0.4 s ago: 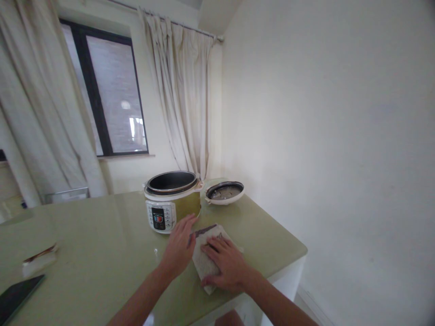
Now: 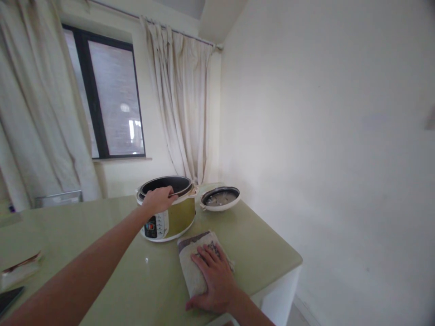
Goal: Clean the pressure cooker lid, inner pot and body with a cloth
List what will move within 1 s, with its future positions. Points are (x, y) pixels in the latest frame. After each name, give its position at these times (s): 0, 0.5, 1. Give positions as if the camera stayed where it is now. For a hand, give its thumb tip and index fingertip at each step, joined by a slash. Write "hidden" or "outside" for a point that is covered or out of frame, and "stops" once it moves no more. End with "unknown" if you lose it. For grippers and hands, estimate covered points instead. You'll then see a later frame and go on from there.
beige patterned cloth: (202, 263) (202, 257) (220, 247)
gold inner pot with black interior: (165, 188) (158, 170) (162, 266)
left hand: (176, 196)/(172, 198) (148, 150)/(142, 165) (169, 266)/(149, 275)
right hand: (189, 307)/(191, 256) (190, 293)/(196, 248) (216, 252)/(215, 241)

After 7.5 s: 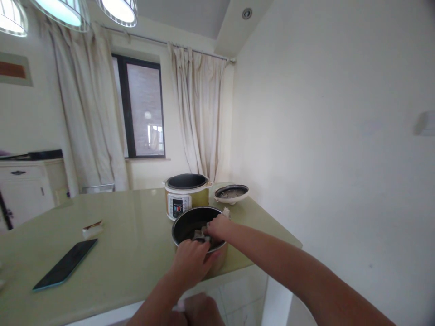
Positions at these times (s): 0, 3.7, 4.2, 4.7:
beige patterned cloth: (204, 235) (195, 239) stops
left hand: (213, 253)/(205, 256) (187, 248)/(184, 240) (187, 247)/(185, 235) (187, 247)/(182, 239)
right hand: (210, 241)/(207, 238) (200, 255)/(194, 234) stops

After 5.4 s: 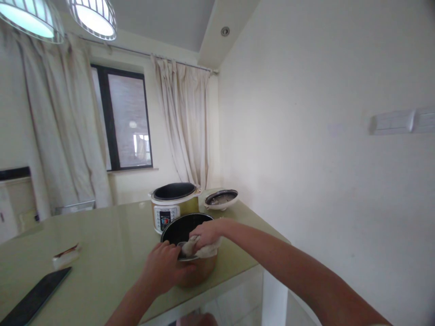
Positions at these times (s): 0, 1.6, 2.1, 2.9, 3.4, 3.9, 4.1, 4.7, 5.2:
beige patterned cloth: (197, 247) (205, 245) (201, 227) (205, 233) (202, 228) (199, 224) (194, 219) (204, 235) (197, 221)
gold inner pot with black interior: (190, 247) (197, 242) (197, 237) (201, 235) (202, 235) (201, 236) (201, 235) (200, 239) (193, 247)
left hand: (192, 264)/(180, 259) (204, 258)/(197, 255) (210, 254)/(208, 253) (211, 253)/(200, 255) (211, 254)/(200, 254) (212, 253)/(202, 253) (212, 252)/(201, 253) (206, 258)/(200, 251) (190, 227)/(179, 217)
right hand: (197, 253)/(191, 246) (202, 247)/(201, 241) (202, 231)/(204, 234) (209, 230)/(209, 234) unknown

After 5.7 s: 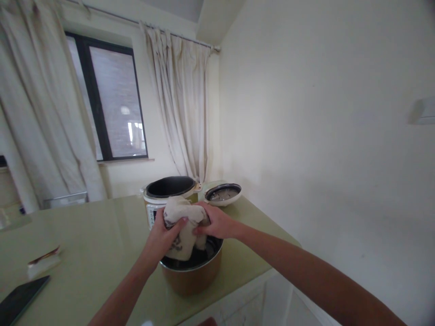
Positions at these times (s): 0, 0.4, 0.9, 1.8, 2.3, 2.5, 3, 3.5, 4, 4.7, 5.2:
beige patterned cloth: (185, 227) (185, 230) (189, 230) (195, 275) (203, 273) (166, 286) (208, 258) (187, 271) (190, 261) (193, 260) (188, 267)
gold inner pot with black interior: (192, 257) (192, 257) (192, 257) (193, 247) (195, 249) (199, 247) (187, 254) (181, 253) (178, 256) (180, 255) (181, 253)
left hand: (184, 215)/(172, 208) (182, 215)/(163, 206) (180, 224)/(174, 213) (173, 226)/(174, 219) (166, 231)/(172, 219) (168, 231)/(174, 219) (166, 227)/(174, 218) (175, 272)/(179, 275) (177, 277)/(177, 290) (160, 265)/(163, 281) (168, 279)/(179, 272)
right hand: (195, 231)/(191, 207) (196, 215)/(188, 204) (203, 211)/(197, 203) (205, 293)/(192, 254) (212, 284)/(198, 256) (167, 320)/(170, 259) (216, 271)/(205, 250) (192, 286)/(195, 260) (187, 279)/(196, 259) (199, 277)/(204, 258) (191, 281)/(188, 254)

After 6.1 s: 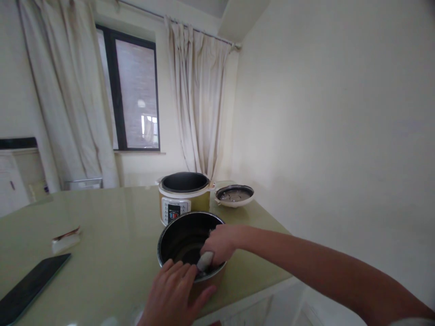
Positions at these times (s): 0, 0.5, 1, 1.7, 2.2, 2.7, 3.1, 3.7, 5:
beige patterned cloth: (205, 260) (181, 231) (191, 237) (205, 245) (198, 251) (203, 266) (195, 266) (196, 252) (214, 230)
gold inner pot with black interior: (192, 254) (196, 258) (195, 258) (196, 255) (196, 255) (196, 256) (194, 255) (195, 256) (199, 260)
left hand: (206, 282)/(198, 273) (207, 282)/(191, 287) (204, 288)/(185, 283) (201, 286)/(182, 282) (200, 289)/(179, 281) (199, 289)/(178, 282) (199, 285)/(179, 280) (198, 282)/(180, 280) (202, 209)/(202, 213)
right hand: (213, 265)/(208, 262) (187, 249)/(186, 255) unknown

